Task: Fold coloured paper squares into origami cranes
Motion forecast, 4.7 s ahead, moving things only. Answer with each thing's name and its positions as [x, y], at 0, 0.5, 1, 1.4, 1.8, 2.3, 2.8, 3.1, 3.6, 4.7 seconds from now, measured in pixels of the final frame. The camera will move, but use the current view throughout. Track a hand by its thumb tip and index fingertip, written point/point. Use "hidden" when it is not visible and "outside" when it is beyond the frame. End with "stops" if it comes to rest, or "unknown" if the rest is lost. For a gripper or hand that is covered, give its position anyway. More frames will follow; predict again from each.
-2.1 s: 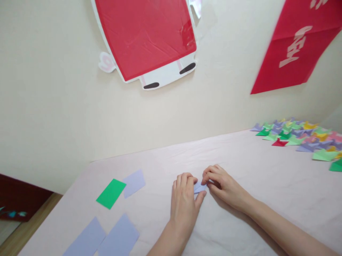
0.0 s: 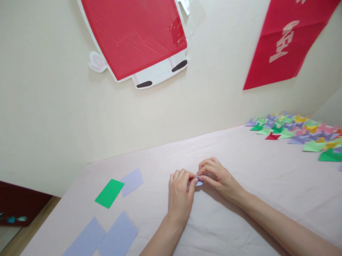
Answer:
lavender paper crane: [198, 181] [200, 182] [196, 174] [195, 174] [196, 175] [198, 180] [202, 181] [198, 179] [198, 178] [195, 178]
left hand: [196, 178]/[196, 183] [196, 179]/[197, 184] [192, 175]/[193, 178] [196, 177]/[196, 180] [196, 176]/[196, 181] [199, 177]/[198, 182] [203, 181]/[202, 188] [198, 178]/[199, 182] [197, 177]/[197, 181] [195, 176]/[196, 180]
right hand: [198, 175]/[199, 179] [201, 172]/[205, 178] [196, 174]/[197, 179] [198, 173]/[199, 178] [197, 173]/[200, 178] [198, 174]/[202, 179] [202, 169]/[204, 175] [201, 170]/[202, 173] [198, 173]/[201, 177] [195, 177]/[199, 180]

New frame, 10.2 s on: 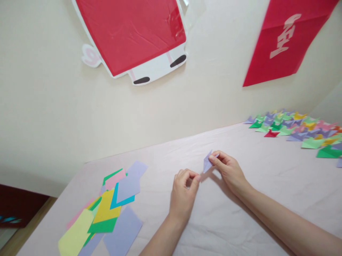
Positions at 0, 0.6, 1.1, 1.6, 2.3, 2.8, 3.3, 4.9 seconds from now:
lavender paper crane: [207, 163] [198, 173] [198, 174] [198, 173] [201, 178] [82, 175] stops
turquoise paper square: [118, 200] [118, 200] [118, 200] [118, 200] [118, 200] [118, 200] [118, 200] [107, 194]
left hand: [200, 177]/[200, 180] [201, 177]/[197, 187] [203, 177]/[200, 183] [200, 176]/[200, 182] [204, 183]/[205, 188] [169, 163]/[167, 158] [180, 172]/[182, 166] [104, 178]/[98, 184]
right hand: [207, 158]/[210, 163] [198, 165]/[202, 177] [205, 158]/[203, 167] [205, 160]/[203, 170] [203, 162]/[198, 167] [204, 159]/[198, 162] [202, 162]/[198, 163] [202, 166]/[197, 164]

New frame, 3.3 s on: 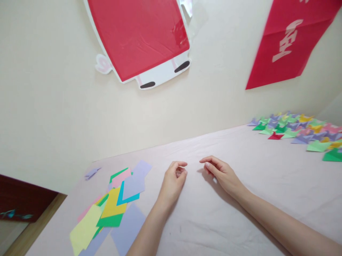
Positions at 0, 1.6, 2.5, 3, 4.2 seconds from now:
turquoise paper square: [123, 198] [115, 190] [199, 174] [202, 178] [202, 178]
left hand: [183, 171]/[185, 166] [111, 176]/[107, 181] [202, 189]/[207, 187] [200, 204]/[202, 183] [214, 209]/[205, 189]
right hand: [205, 163]/[200, 163] [205, 166]/[200, 165] [209, 185]/[205, 188] [207, 177]/[211, 183] [203, 172]/[201, 173]

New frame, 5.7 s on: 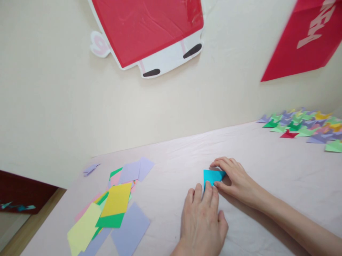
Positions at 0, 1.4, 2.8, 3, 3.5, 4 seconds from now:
turquoise paper square: [212, 178] [213, 179] [212, 183] [212, 184] [220, 189] [217, 182]
left hand: [223, 209]/[216, 188] [227, 208]/[219, 189] [210, 203]/[200, 169] [211, 204]/[200, 170] [222, 213]/[215, 178] [216, 208]/[214, 185]
right hand: [218, 179]/[211, 170] [222, 176]/[215, 165] [219, 185]/[211, 174] [220, 184]/[214, 180] [223, 180]/[220, 186] [225, 184]/[219, 184]

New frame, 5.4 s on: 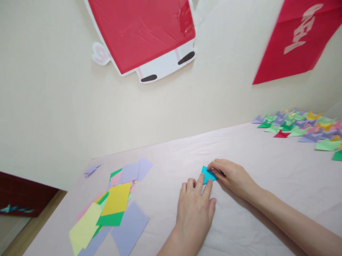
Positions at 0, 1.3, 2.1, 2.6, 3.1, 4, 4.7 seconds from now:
left hand: [212, 198]/[213, 181] [212, 198]/[210, 189] [222, 202]/[212, 183] [209, 204]/[202, 192] [197, 207]/[196, 194] [226, 217]/[207, 181] [223, 215]/[208, 181]
right hand: [212, 169]/[209, 172] [227, 174]/[215, 165] [214, 173]/[209, 165] [215, 173]/[209, 166] [213, 183]/[206, 167] [218, 180]/[217, 181] [205, 171]/[209, 173]

